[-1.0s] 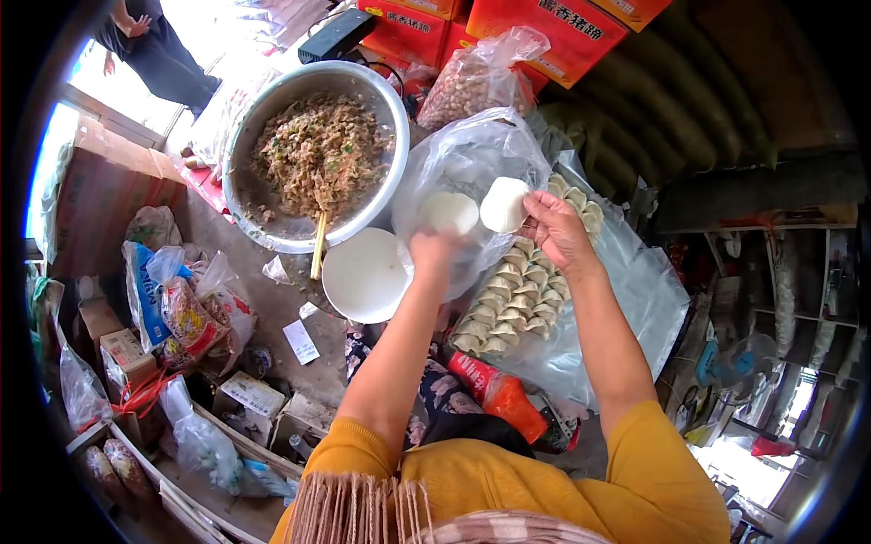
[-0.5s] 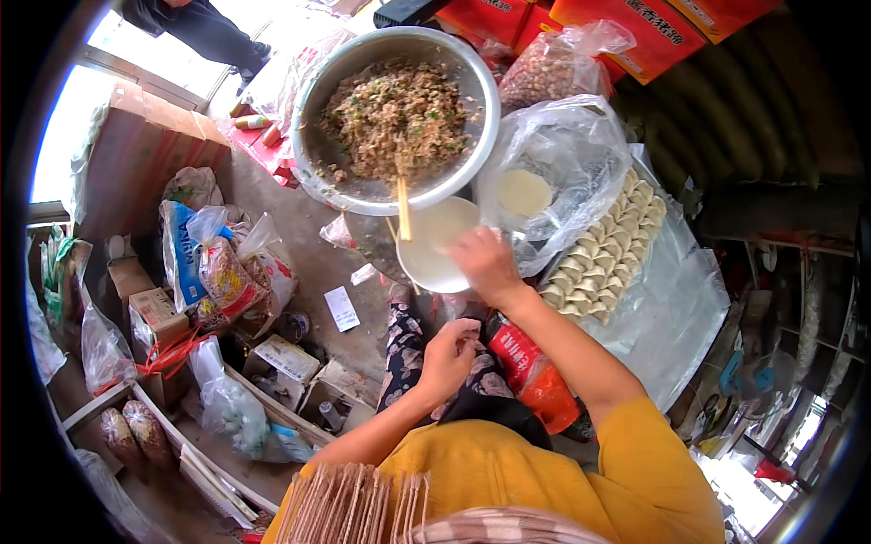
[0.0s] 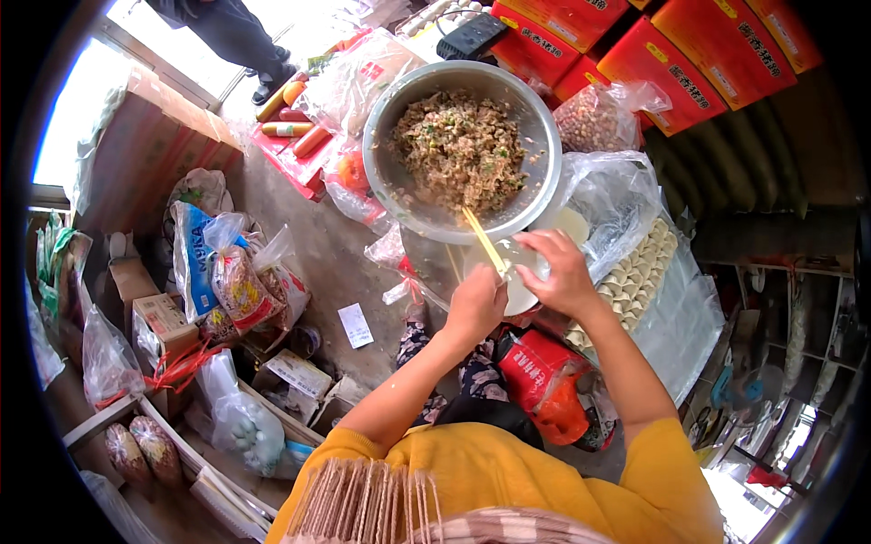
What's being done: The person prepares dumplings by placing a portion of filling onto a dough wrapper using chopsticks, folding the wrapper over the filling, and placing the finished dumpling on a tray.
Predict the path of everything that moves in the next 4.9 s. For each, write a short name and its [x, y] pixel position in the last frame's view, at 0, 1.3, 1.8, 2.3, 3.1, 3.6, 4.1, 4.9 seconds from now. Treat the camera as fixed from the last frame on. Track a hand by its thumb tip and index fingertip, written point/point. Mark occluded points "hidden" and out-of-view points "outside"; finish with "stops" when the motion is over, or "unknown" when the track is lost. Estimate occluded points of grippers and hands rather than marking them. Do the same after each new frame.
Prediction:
round dough dumpling wrapper: [501, 272] [387, 226] [391, 220] [411, 205] [419, 197] [427, 194] [414, 199] [463, 279]
pair of wooden chopsticks: [483, 239] [440, 239] [446, 266] [495, 235] [476, 267] [479, 272] [510, 243] [484, 240]
left hand: [502, 289]/[497, 279] [363, 209]/[384, 201] [362, 206]/[389, 193] [377, 187]/[404, 178] [393, 176]/[421, 168] [392, 175]/[432, 167] [373, 179]/[414, 171] [469, 321]/[498, 245]
right hand: [520, 266]/[523, 243] [440, 247]/[440, 240] [450, 285]/[453, 273] [495, 247]/[502, 238] [470, 287]/[477, 273] [470, 286]/[474, 273] [537, 238]/[518, 239] [480, 302]/[480, 287]

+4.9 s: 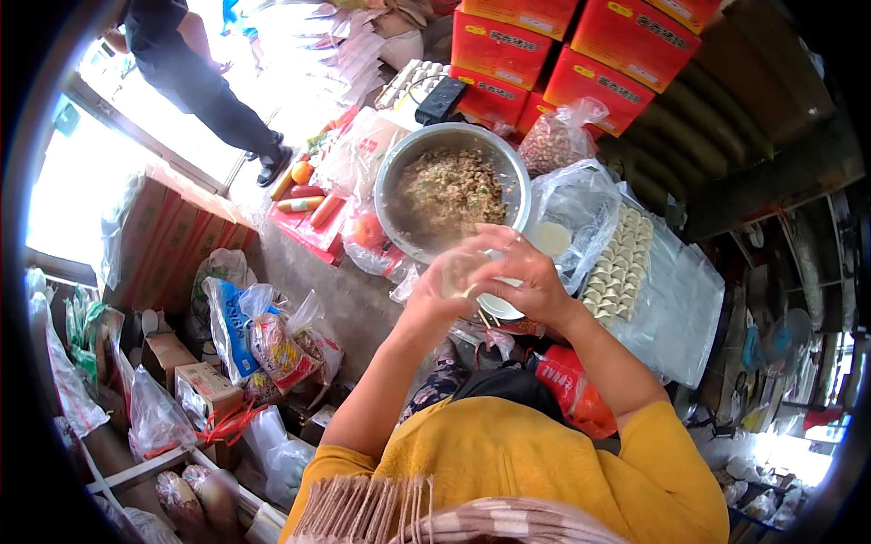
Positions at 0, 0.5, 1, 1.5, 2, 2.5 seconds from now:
round dough dumpling wrapper: [464, 275] [516, 287] [581, 288] [643, 319] [639, 341] [637, 354]
left hand: [473, 300]/[482, 249] [527, 301]/[533, 274] [574, 304]/[573, 266] [645, 326]/[647, 303] [650, 398]/[661, 382] [637, 363]/[634, 353]
right hand: [479, 289]/[477, 278] [522, 292]/[522, 283] [569, 311]/[574, 238] [653, 320]/[649, 289] [656, 391]/[662, 358] [641, 352]/[640, 327]

